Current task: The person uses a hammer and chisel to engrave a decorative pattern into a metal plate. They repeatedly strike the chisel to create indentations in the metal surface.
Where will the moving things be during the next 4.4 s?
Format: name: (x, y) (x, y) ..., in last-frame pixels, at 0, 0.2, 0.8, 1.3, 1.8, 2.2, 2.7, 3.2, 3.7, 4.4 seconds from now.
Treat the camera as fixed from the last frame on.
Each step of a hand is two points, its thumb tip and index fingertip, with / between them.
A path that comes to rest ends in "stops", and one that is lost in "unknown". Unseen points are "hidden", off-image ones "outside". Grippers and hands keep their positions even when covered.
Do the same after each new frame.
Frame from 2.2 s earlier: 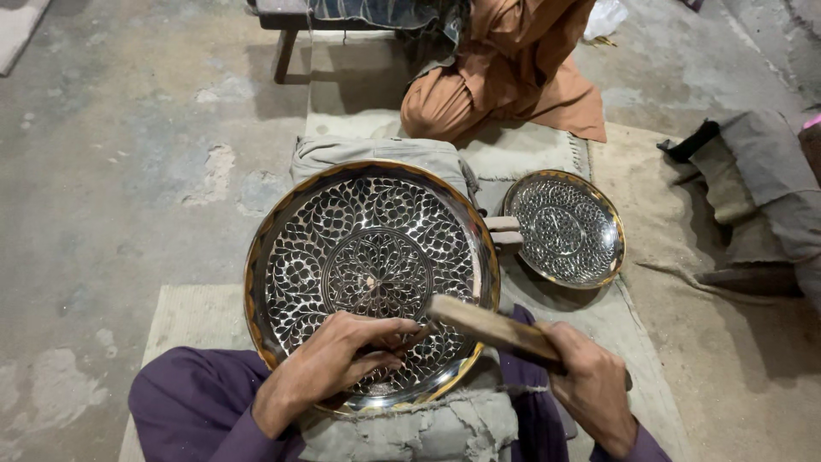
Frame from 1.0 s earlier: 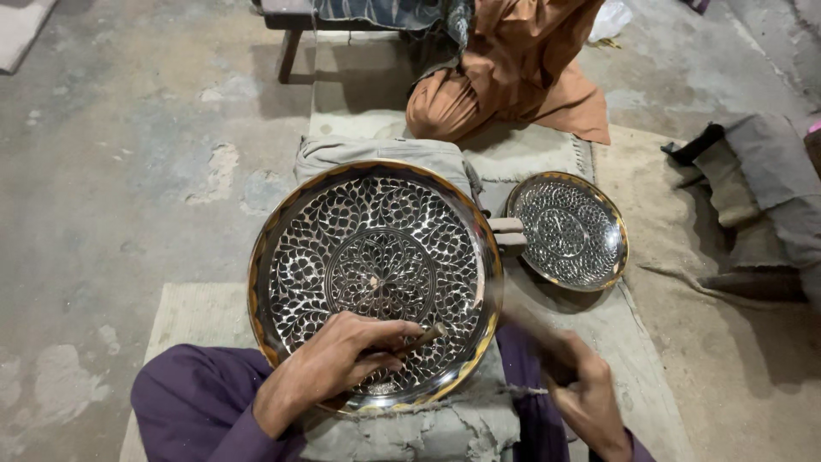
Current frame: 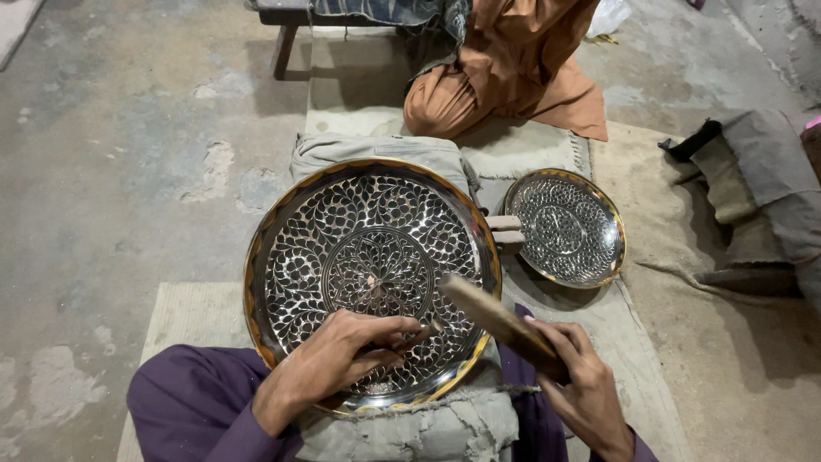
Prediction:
wooden hammer stick: (513, 331) (532, 337) (519, 341) (520, 340) (516, 342) (551, 339) (545, 334) (548, 349) (537, 358) (561, 348)
right hand: (541, 372)/(535, 318) (542, 367)/(543, 318) (544, 371)/(538, 324) (547, 367)/(538, 328) (546, 367)/(537, 324) (542, 371)/(540, 328) (546, 364)/(546, 323) (538, 369)/(539, 338) (529, 373)/(531, 336) (539, 369)/(539, 336)

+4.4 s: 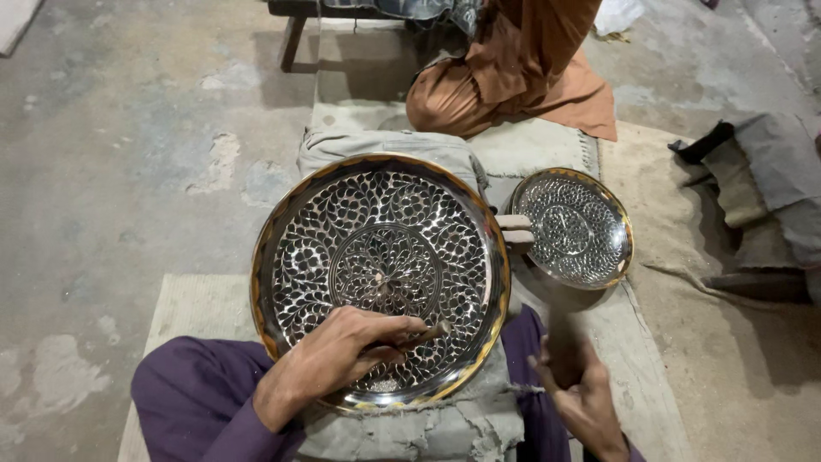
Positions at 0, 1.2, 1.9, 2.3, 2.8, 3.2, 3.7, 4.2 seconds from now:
wooden hammer stick: (564, 349) (562, 355) (559, 357) (518, 344) (543, 359) (526, 343) (573, 341) (569, 339)
right hand: (541, 369)/(542, 337) (536, 376)/(541, 344) (540, 370)/(544, 345) (558, 380)/(549, 346) (540, 374)/(540, 348) (559, 379)/(552, 344) (536, 372)/(544, 344) (542, 375)/(546, 347)

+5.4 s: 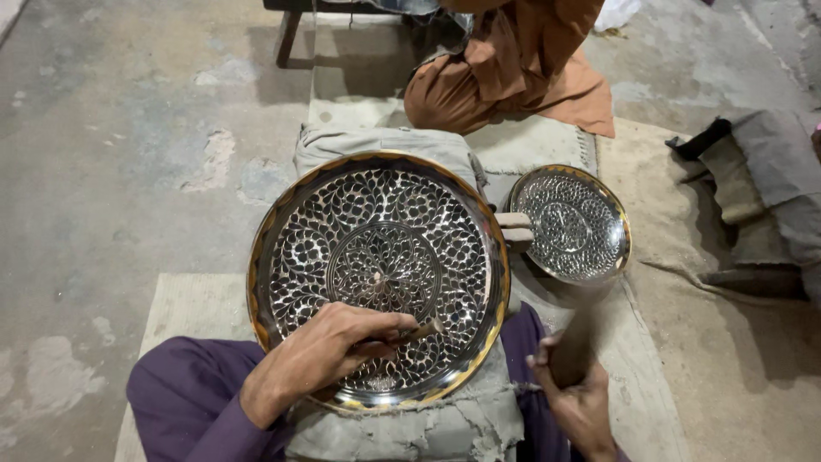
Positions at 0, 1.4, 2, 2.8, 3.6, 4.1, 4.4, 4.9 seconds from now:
large engraved metal plate with gold rim: (378, 280) (378, 280) (378, 280) (390, 277) (664, 285) (402, 273) (398, 289) (397, 285)
small metal chisel: (416, 334) (415, 336) (411, 336) (258, 281) (255, 292) (252, 299) (258, 305) (235, 319)
wooden hammer stick: (576, 344) (569, 343) (505, 353) (521, 244) (812, 352) (564, 253) (537, 257) (593, 321)
left hand: (397, 354)/(418, 317) (391, 355)/(419, 321) (385, 351)/(418, 326) (276, 268)/(276, 253) (464, 273)/(480, 247) (276, 293)/(275, 267) (282, 297)/(280, 277) (195, 368)/(197, 365)
right hand: (533, 363)/(542, 338) (550, 383)/(544, 348) (550, 392)/(541, 358) (488, 298)/(501, 279) (722, 314)/(774, 326) (515, 297)/(531, 282) (504, 309)/(514, 289) (538, 350)/(550, 335)

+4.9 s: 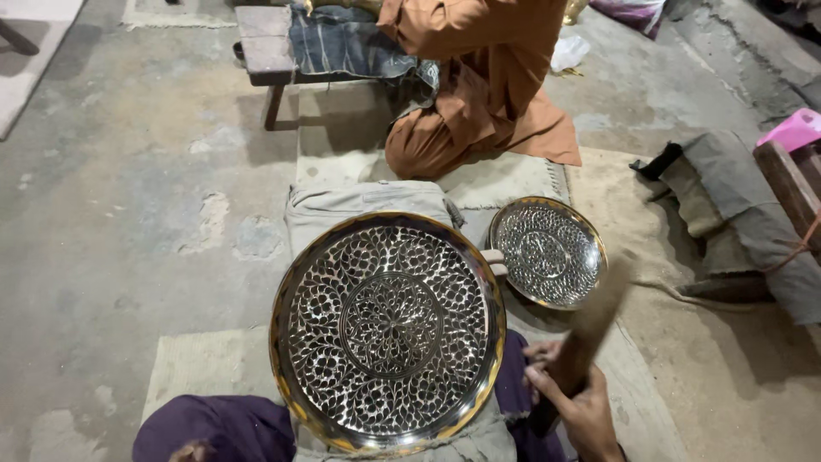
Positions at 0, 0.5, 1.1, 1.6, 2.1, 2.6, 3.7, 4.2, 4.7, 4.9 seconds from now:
small metal chisel: (235, 374) (210, 393) (368, 306) (374, 320) (376, 317) (378, 317) (382, 317) stops
wooden hammer stick: (582, 343) (569, 404) (555, 335) (507, 290) (464, 284) (472, 286) (471, 268) (473, 271) (490, 285) (500, 291)
left hand: (194, 429)/(196, 425) (233, 385)/(237, 369) (375, 334)/(370, 291) (372, 336)/(377, 299) (372, 336)/(379, 304) (376, 339)/(381, 299) stops
right hand: (534, 376)/(543, 360) (513, 427)/(530, 412) (538, 385)/(552, 351) (519, 343)/(524, 293) (500, 321)/(487, 265) (499, 299)/(477, 258) (505, 306)/(488, 249) (507, 299)/(489, 249) (516, 301)/(495, 257) (515, 308)/(495, 261)

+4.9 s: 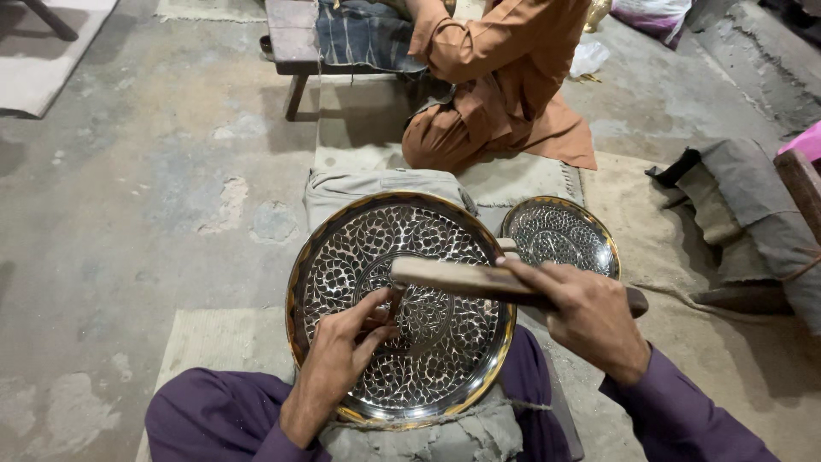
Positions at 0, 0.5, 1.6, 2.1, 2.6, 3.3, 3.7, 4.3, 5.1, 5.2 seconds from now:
small metal chisel: (395, 305) (395, 304) (396, 307) (396, 306) (397, 309) (398, 309) (398, 311) (389, 313) (411, 316) (412, 318)
wooden hammer stick: (511, 285) (492, 266) (510, 281) (509, 291) (505, 294) (521, 276) (506, 300) (504, 293) (565, 330) (549, 308)
left hand: (387, 329)/(395, 290) (387, 329)/(394, 290) (387, 329)/(393, 289) (387, 332)/(396, 291) (384, 330)/(392, 292) (386, 335)/(398, 290) (387, 337)/(399, 294) (386, 335)/(390, 292) (402, 342)/(414, 301) (401, 342)/(415, 299)
right hand: (525, 302)/(507, 254) (523, 296)/(510, 245) (538, 300)/(513, 253) (531, 306)/(508, 264) (532, 309)/(515, 268) (530, 308)/(518, 260) (532, 310)/(517, 274) (536, 306)/(511, 260) (483, 399)/(498, 375) (498, 382)/(505, 356)

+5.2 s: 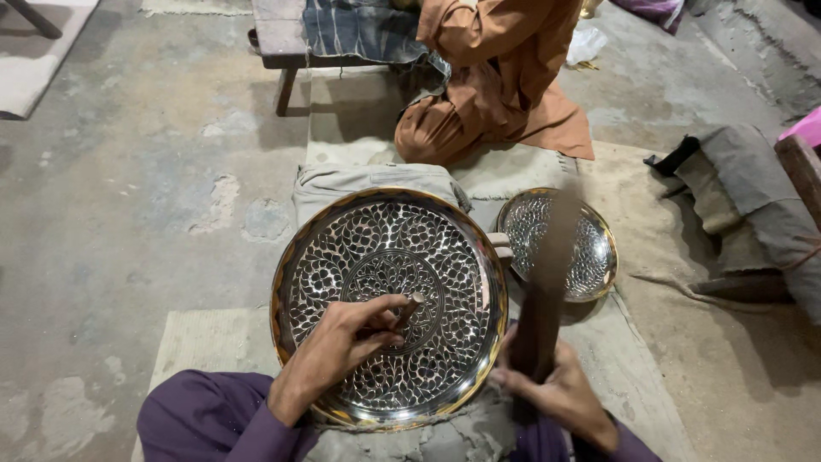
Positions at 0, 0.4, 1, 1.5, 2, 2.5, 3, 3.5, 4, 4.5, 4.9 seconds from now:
wooden hammer stick: (545, 302) (505, 289) (506, 294) (511, 303) (525, 300) (539, 281) (539, 283) (524, 290) (516, 298) (511, 308) (543, 292)
right hand: (495, 377)/(501, 350) (528, 335)/(532, 285) (541, 319)/(527, 273) (543, 317)/(526, 282) (544, 323)/(526, 283) (546, 329)/(527, 281) (539, 327)/(536, 286) (541, 332)/(533, 289) (545, 323)/(533, 287) (545, 323)/(535, 293) (549, 335)/(530, 290)

